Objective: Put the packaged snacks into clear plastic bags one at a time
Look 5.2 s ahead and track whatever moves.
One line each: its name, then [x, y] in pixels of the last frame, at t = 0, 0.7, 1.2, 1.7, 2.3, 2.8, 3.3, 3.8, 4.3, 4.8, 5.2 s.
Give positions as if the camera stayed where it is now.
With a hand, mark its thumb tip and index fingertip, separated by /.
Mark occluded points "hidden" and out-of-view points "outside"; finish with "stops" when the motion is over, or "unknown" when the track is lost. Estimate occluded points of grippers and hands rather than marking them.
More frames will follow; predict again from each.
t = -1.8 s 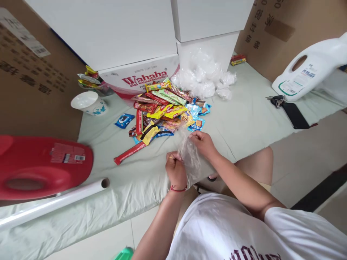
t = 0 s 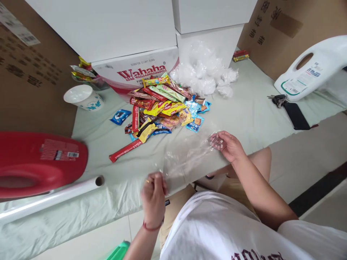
clear plastic wrap sheet: [187, 159] [221, 185] [190, 161] [184, 158] [195, 160] [200, 156] [197, 165] stops
yellow snack packet: [174, 108] [174, 108] [174, 108] [174, 108] [174, 108] [174, 108] [174, 108] [183, 102] [191, 152] [195, 150] [193, 152]
left hand: [160, 173]/[163, 179] [197, 157]/[195, 148] [159, 147]/[158, 152] [145, 144]/[137, 141] [176, 150]/[174, 141] [172, 151]/[169, 140] [173, 151]/[169, 140] [173, 151]/[169, 140] [171, 151]/[170, 140] stops
right hand: [217, 134]/[218, 137] [208, 144]/[210, 148] [205, 134]/[208, 136] [206, 131]/[205, 134] [208, 145]/[206, 134] [205, 120]/[203, 120] [189, 115]/[191, 103] [187, 104]/[184, 99] [190, 152]/[187, 142] [199, 158]/[188, 143] [189, 153]/[183, 140]

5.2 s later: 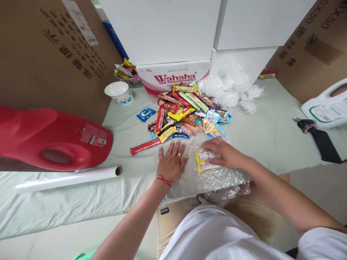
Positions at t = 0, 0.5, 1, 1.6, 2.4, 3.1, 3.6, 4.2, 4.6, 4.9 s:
yellow snack packet: [181, 113] [176, 110] [211, 156] [208, 158] [203, 160] [212, 160] [208, 159] stops
right hand: [206, 161]/[201, 147] [177, 112]/[175, 109] [206, 153]/[200, 152] [209, 171]/[203, 152] [207, 169]/[199, 152] [229, 172]/[224, 156] [208, 170]/[205, 148] [210, 171]/[207, 149] [239, 193]/[229, 185] [241, 180]/[234, 180]

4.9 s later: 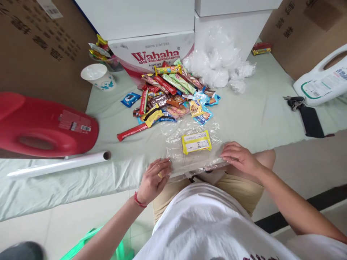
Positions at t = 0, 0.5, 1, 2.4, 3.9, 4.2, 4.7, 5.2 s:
clear plastic wrap sheet: [195, 152] [189, 142] [193, 132] [195, 141] [201, 140] [206, 137] [212, 139] [213, 140]
left hand: [167, 174]/[174, 171] [148, 145]/[146, 142] [196, 146]/[201, 138] [176, 138]/[167, 123] [188, 139]/[180, 140] [198, 142]/[202, 137] [200, 146]/[201, 135] [200, 146]/[201, 135]
right hand: [224, 158]/[219, 158] [216, 132]/[217, 135] [204, 118]/[199, 119] [201, 146]/[187, 145] [199, 152]/[187, 149] [216, 137]/[208, 136] [233, 130]/[232, 134] [220, 136]/[221, 135]

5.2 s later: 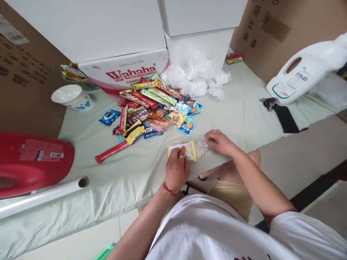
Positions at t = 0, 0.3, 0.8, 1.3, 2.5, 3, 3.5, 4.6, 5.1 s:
clear plastic wrap sheet: [196, 149] [198, 150] [197, 150] [195, 151] [177, 152] [180, 150] [178, 151] [221, 122] [236, 72]
yellow snack packet: [182, 151] [182, 151] [182, 152] [183, 152] [176, 153] [179, 150] [178, 151] [221, 122] [236, 72]
left hand: [185, 157]/[185, 145] [186, 157]/[186, 146] [186, 159]/[191, 148] [186, 160]/[192, 149] [163, 155]/[168, 154] [174, 159]/[181, 148] [174, 161]/[176, 147] [185, 138]/[184, 132] unknown
right hand: [205, 144]/[206, 143] [217, 141]/[217, 138] [219, 136]/[217, 137] [204, 146]/[206, 148] [174, 161]/[175, 149] [183, 169]/[172, 157] [182, 165]/[175, 154] [223, 117]/[225, 118] [245, 65]/[242, 71]

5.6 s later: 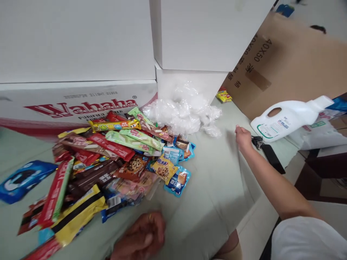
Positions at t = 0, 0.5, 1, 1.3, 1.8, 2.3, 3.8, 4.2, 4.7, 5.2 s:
clear plastic wrap sheet: [212, 130] [212, 129] [174, 203] [177, 210] [168, 225] [165, 235] outside outside outside outside
left hand: [154, 231]/[154, 246] [170, 236]/[177, 215] [163, 228]/[172, 197] [162, 236]/[155, 225] [144, 244]/[136, 239] [124, 233]/[118, 226] outside outside/[161, 250] outside [128, 249]/[128, 224]

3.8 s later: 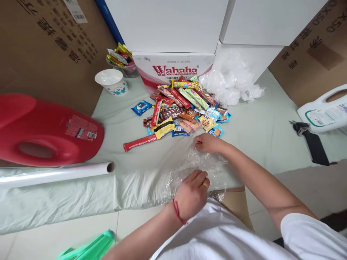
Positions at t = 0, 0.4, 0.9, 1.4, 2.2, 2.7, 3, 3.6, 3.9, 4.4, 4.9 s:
clear plastic wrap sheet: [195, 168] [200, 164] [202, 169] [202, 166] [168, 178] stops
pinkish-orange snack packet: [189, 125] [189, 125] [189, 125] [189, 125] [189, 125] [186, 124] [186, 124] [196, 125] [212, 122] [184, 159] [183, 160]
left hand: [201, 185]/[211, 187] [195, 168]/[199, 160] [186, 162]/[191, 158] [182, 152]/[181, 144] [176, 144]/[178, 139] [176, 145]/[179, 139] [176, 144]/[179, 139] [176, 144]/[179, 138] [174, 145]/[179, 138] [174, 144]/[179, 138] [171, 145]/[179, 139]
right hand: [196, 147]/[197, 149] [213, 150]/[208, 137] [215, 160]/[217, 151] [227, 156]/[227, 149] [197, 124]/[200, 120] [187, 124]/[192, 124] [186, 130]/[191, 124] [199, 130]/[204, 127] [215, 131]/[215, 125] [189, 165]/[184, 151] [189, 164]/[183, 152]

